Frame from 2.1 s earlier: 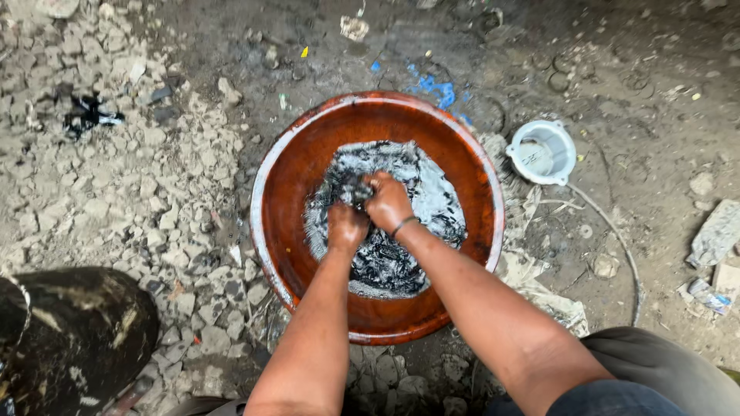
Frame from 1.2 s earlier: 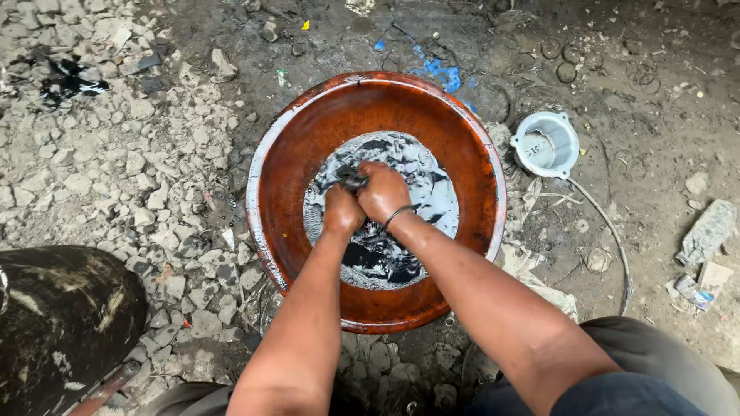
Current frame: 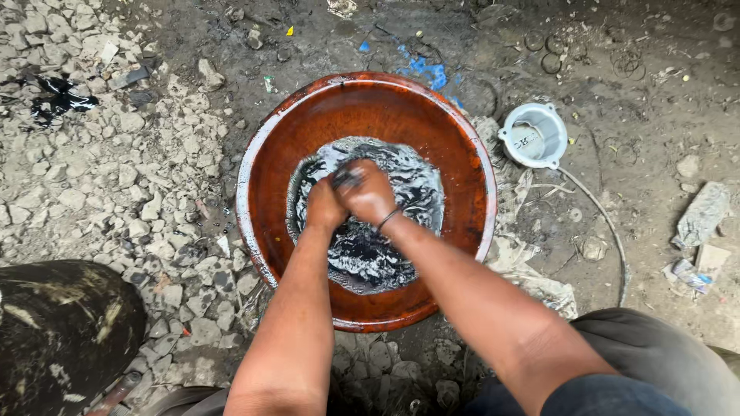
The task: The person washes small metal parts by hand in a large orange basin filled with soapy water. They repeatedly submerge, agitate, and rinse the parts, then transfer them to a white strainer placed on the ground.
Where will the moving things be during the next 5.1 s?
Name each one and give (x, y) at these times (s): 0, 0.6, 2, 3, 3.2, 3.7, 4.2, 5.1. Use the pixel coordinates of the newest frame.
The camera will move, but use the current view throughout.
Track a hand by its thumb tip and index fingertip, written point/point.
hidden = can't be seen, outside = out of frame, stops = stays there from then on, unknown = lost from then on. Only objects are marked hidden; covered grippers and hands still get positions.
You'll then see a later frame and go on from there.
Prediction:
green-rimmed metal seal ring: (343, 185) (337, 195) (339, 204) (342, 195) (342, 198) (335, 197) (338, 190) (333, 214)
dark wet scrubbing rag: (346, 177) (355, 197) (355, 184) (359, 183) (359, 182) (349, 218) (359, 198) (344, 175)
left hand: (348, 193)/(341, 186) (342, 182)/(333, 179) (324, 180)/(331, 180) (326, 172)/(329, 185) (329, 171)/(327, 188) (315, 168)/(320, 172) (319, 164)/(326, 169) (325, 185)/(335, 194)
right hand: (351, 186)/(351, 171) (368, 198)/(361, 188) (361, 180)/(353, 176) (361, 182)/(356, 179) (364, 185)/(358, 176) (359, 230)/(361, 228) (380, 183)/(381, 186) (344, 182)/(353, 160)

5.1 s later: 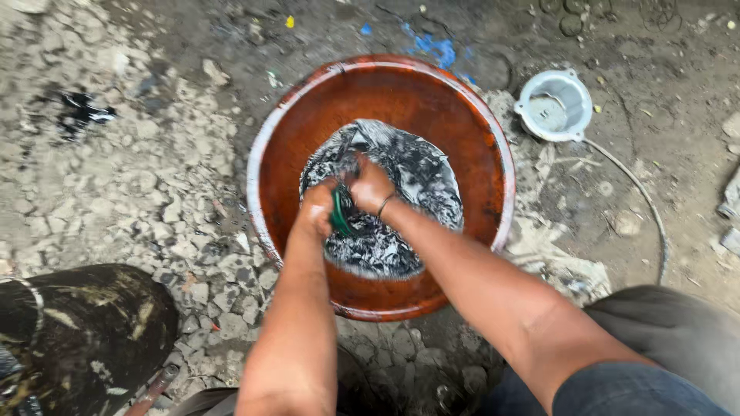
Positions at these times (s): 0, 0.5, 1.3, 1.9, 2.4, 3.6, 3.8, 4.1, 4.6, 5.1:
dark wet scrubbing rag: (350, 169) (348, 188) (351, 169) (342, 188) (417, 144) (340, 181) (334, 190) (359, 167) (334, 185) (336, 179)
right hand: (351, 175)/(358, 153) (350, 200)/(345, 186) (354, 175)/(351, 167) (343, 196)/(342, 189) (408, 173)/(413, 145) (341, 181)/(344, 175) (337, 194)/(332, 186) (353, 173)/(351, 164) (337, 185)/(338, 170) (346, 185)/(337, 178)

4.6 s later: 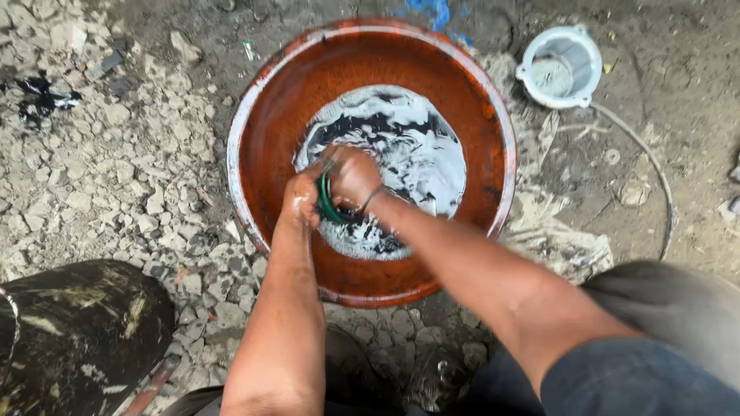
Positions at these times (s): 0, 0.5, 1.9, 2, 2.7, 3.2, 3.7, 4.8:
dark wet scrubbing rag: (328, 165) (330, 160) (332, 160) (357, 156) hidden hidden (346, 155) (328, 161)
left hand: (322, 161)/(335, 160) (322, 162)/(335, 167) (314, 163)/(328, 180) (316, 163)/(330, 177) (315, 167)/(325, 174) (310, 163)/(318, 169) (318, 159)/(330, 169) (317, 161)/(324, 173)
right hand: (332, 165)/(332, 150) (340, 165)/(331, 158) (341, 164)/(334, 155) (359, 155)/(357, 144) (385, 173)/(388, 143) (335, 189)/(324, 184) (348, 169)/(340, 166) (344, 161)/(341, 158)

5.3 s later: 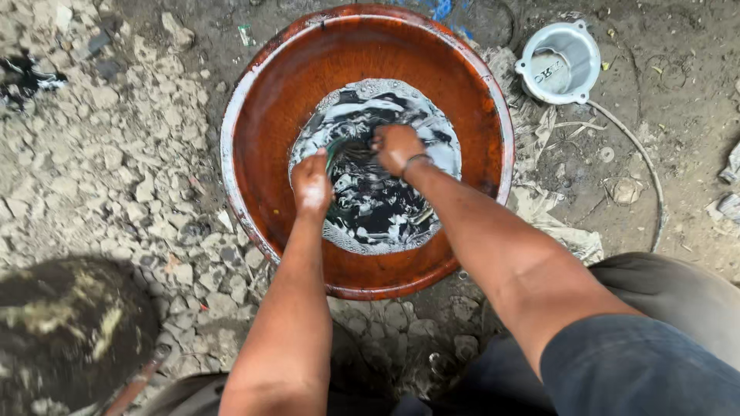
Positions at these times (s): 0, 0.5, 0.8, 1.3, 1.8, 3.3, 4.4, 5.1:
green-rimmed metal seal ring: (343, 177) (332, 174) (335, 181) (341, 175) (353, 161) (351, 174) (352, 176) (345, 177)
dark wet scrubbing rag: (364, 147) (372, 159) (376, 166) (339, 148) hidden hidden hidden hidden
left hand: (320, 153)/(326, 174) (314, 149)/(321, 164) (319, 164)/(336, 167) (328, 155)/(337, 157) (342, 147)/(359, 152) (346, 162)/(343, 166) (344, 172)/(341, 142) (330, 171)/(330, 145)
right hand: (379, 151)/(378, 151) (401, 163)/(398, 146) (379, 171)/(374, 162) (340, 158)/(340, 137) (407, 165)/(418, 136) (397, 166)/(409, 161) (375, 179)/(381, 171) (361, 179)/(371, 179)

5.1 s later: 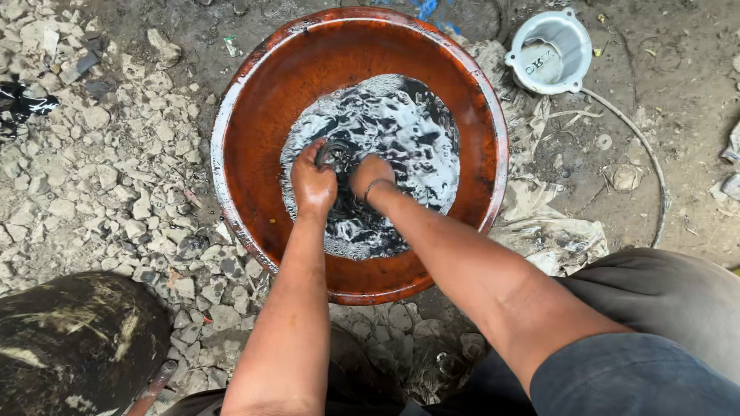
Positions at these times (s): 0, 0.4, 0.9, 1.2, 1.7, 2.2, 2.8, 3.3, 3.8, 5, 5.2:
green-rimmed metal seal ring: (339, 172) (339, 174) (343, 195) (335, 195) (338, 196) (341, 187) (333, 186) (334, 191) (339, 185) (337, 197) (343, 186)
left hand: (323, 167)/(322, 141) (322, 168)/(319, 141) (340, 149)/(318, 148) (315, 147)/(315, 160) (320, 156)/(317, 168) (325, 153)/(324, 151) (311, 156)/(305, 173) (313, 152)/(312, 167) (323, 156)/(328, 161) (336, 159)/(341, 161) (329, 136)/(330, 154)
right hand: (356, 173)/(367, 173) (358, 170)/(341, 147) (363, 186)/(364, 160) (339, 176)/(328, 151) (350, 175)/(347, 168) (361, 200)/(366, 197) (350, 184)/(327, 153) (339, 175)/(325, 154) (363, 178)/(364, 172) (352, 188)/(364, 184) (343, 163)/(333, 144)

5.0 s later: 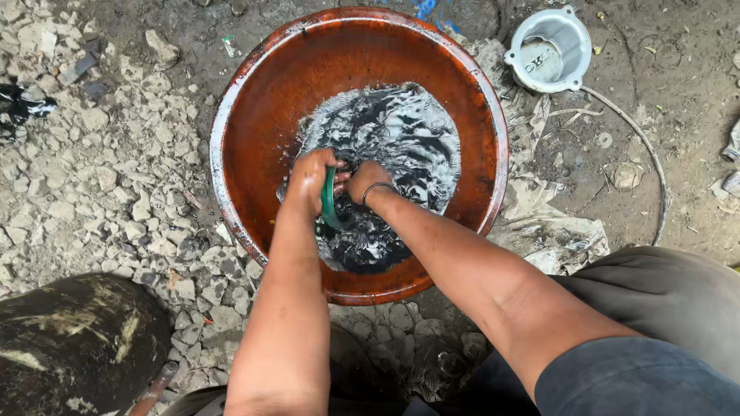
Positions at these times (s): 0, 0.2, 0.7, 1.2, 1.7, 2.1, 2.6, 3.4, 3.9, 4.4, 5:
green-rimmed metal seal ring: (334, 194) (340, 183) (331, 179) (338, 171) (354, 156) (363, 172) (356, 203) (368, 151) (334, 153) (321, 52) (295, 65)
left hand: (333, 156)/(337, 159) (326, 133)/(327, 151) (324, 144)/(309, 147) (323, 146)/(307, 147) (347, 144)/(341, 141) (351, 161)/(331, 166) (315, 174)/(321, 175) (357, 164)/(346, 163) (299, 145)/(296, 151) (262, 92)/(219, 70) (270, 108)/(207, 101)
right hand: (348, 185)/(361, 181) (340, 160)/(330, 141) (349, 184)/(355, 181) (362, 193)/(359, 184) (365, 130)/(364, 135) (388, 161)/(386, 134) (371, 167)/(368, 164) (390, 156)/(393, 140) (356, 120)/(357, 145) (383, 50)/(400, 34) (360, 85)/(373, 51)

